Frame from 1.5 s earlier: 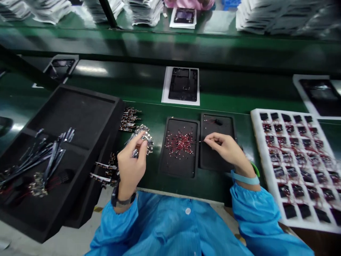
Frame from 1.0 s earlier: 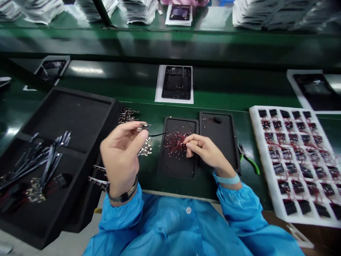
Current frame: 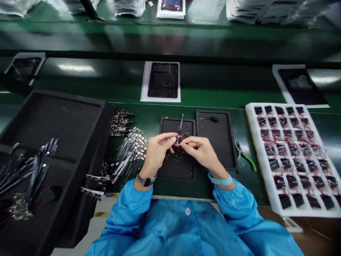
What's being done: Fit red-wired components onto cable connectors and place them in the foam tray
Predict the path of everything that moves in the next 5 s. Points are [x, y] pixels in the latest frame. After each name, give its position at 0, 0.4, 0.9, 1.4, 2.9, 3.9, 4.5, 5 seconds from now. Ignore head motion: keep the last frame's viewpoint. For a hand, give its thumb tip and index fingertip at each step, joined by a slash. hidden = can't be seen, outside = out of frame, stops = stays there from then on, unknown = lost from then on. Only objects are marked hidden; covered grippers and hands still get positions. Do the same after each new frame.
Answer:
flex cable with connector board: [180, 129] [184, 130] [185, 130] [185, 134] [174, 129] [161, 129] [161, 137] [170, 133]
left hand: [177, 138]/[178, 135] [179, 140]/[176, 136] [181, 141]/[178, 139] [182, 143]/[178, 142] [166, 137]/[160, 126] [153, 140]/[146, 136] [152, 138]/[149, 133] [156, 137]/[154, 133]
right hand: [181, 144]/[180, 147] [182, 145]/[181, 148] [183, 146]/[182, 150] [183, 148]/[183, 152] [188, 152]/[182, 149] [187, 146]/[187, 147] [189, 134]/[191, 129] [188, 138]/[188, 135]

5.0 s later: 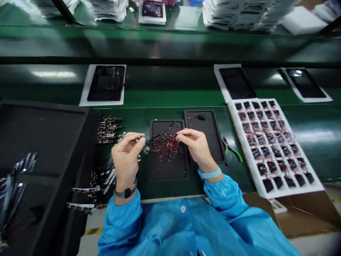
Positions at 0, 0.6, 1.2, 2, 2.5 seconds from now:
flex cable with connector board: [159, 134] [166, 151] [168, 155] stops
left hand: [145, 139]/[143, 135] [162, 144]/[167, 139] [169, 148]/[174, 147] [169, 151]/[172, 150] [169, 153]/[172, 152]
right hand: [177, 137]/[177, 134] [173, 150]/[173, 152] [174, 153]/[173, 156] [171, 155]/[172, 158] [171, 156]/[172, 160]

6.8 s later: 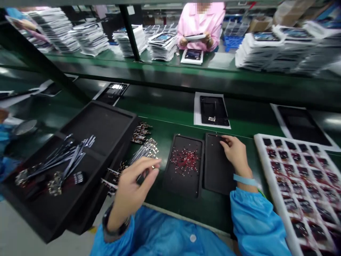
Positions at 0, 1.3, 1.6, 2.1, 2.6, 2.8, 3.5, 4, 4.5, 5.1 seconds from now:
flex cable with connector board: [152, 167] [152, 158] [190, 145] [189, 149] [194, 150] [199, 140] [195, 145] [195, 147] [198, 149] [187, 142]
left hand: [151, 175]/[157, 169] [142, 162]/[135, 155] [180, 148]/[184, 148] [191, 154]/[194, 154] [184, 147]/[180, 138] [186, 149]/[180, 145] [190, 152]/[184, 149] [190, 152]/[188, 152] [192, 153]/[189, 154] [181, 147]/[178, 146]
right hand: [221, 140]/[221, 137] [208, 152]/[211, 159] [197, 150]/[198, 156] [193, 153]/[193, 157] [193, 157]/[192, 160] [192, 157]/[191, 158] [191, 156]/[191, 159] [191, 157]/[191, 158] [191, 159]/[192, 161] [193, 159]/[192, 154]

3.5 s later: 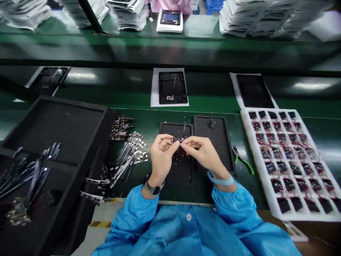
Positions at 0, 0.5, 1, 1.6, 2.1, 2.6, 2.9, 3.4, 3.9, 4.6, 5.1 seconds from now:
flex cable with connector board: [184, 132] [184, 134] [187, 136] [174, 132] [155, 135] [156, 132] [161, 129] [174, 141] [178, 166] stops
left hand: [178, 142]/[172, 138] [179, 141]/[177, 142] [181, 142]/[178, 143] [167, 138]/[165, 137] [149, 144]/[147, 143] [149, 143]/[147, 143] [151, 145]/[148, 144] [158, 147]/[159, 146] [174, 159]/[176, 154] [177, 160]/[183, 161] [178, 160]/[182, 161]
right hand: [181, 145]/[181, 147] [180, 147]/[180, 146] [181, 149]/[182, 150] [183, 148]/[181, 143] [176, 160]/[172, 161] [175, 154]/[174, 157] [176, 150]/[175, 149] [179, 152]/[177, 154] [181, 161]/[181, 163] [180, 163]/[182, 167] [181, 164]/[182, 167]

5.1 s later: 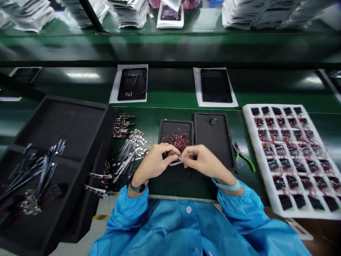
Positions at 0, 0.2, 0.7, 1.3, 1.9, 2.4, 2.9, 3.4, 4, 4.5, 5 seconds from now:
flex cable with connector board: [176, 162] [176, 162] [177, 163] [191, 130] [207, 82] [175, 82] stops
flex cable with connector board: hidden hidden hidden hidden hidden hidden [130, 144] [134, 150] [175, 128] [191, 123] [193, 130]
left hand: [178, 156]/[182, 157] [177, 155]/[181, 157] [179, 158]/[180, 158] [189, 131]/[196, 122] [202, 90]/[202, 87] [152, 98]/[155, 95] [136, 151]/[139, 144] [132, 154]/[136, 150] [164, 129]/[158, 124] [179, 132]/[175, 131] [185, 136]/[180, 134]
right hand: [181, 160]/[181, 163] [180, 159]/[181, 162] [180, 161]/[180, 163] [221, 120]/[221, 121] [217, 122]/[216, 118] [219, 118]/[218, 121] [204, 128]/[202, 128] [197, 134]/[196, 135] [190, 138]/[189, 139] [185, 141]/[183, 142] [186, 141]/[186, 146]

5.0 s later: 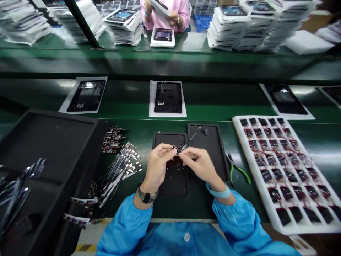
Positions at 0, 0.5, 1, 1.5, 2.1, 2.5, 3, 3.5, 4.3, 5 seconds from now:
flex cable with connector board: [185, 144] [180, 150] [184, 148] [188, 145] [140, 132] [144, 133] [150, 138] [156, 149] [159, 173] [160, 175]
left hand: [177, 150]/[173, 147] [178, 151]/[174, 149] [177, 152]/[172, 150] [178, 152]/[172, 150] [123, 144]/[119, 141] [131, 142]/[127, 140] [137, 143]/[135, 140] [156, 150]/[156, 141] [167, 161]/[169, 156] [169, 163]/[171, 163]
right hand: [179, 155]/[179, 160] [178, 157]/[180, 160] [179, 158]/[179, 159] [179, 157]/[178, 160] [174, 158]/[172, 156] [172, 159]/[171, 158] [172, 159]/[171, 160] [175, 159]/[173, 160] [172, 163]/[173, 166] [171, 166]/[173, 170]

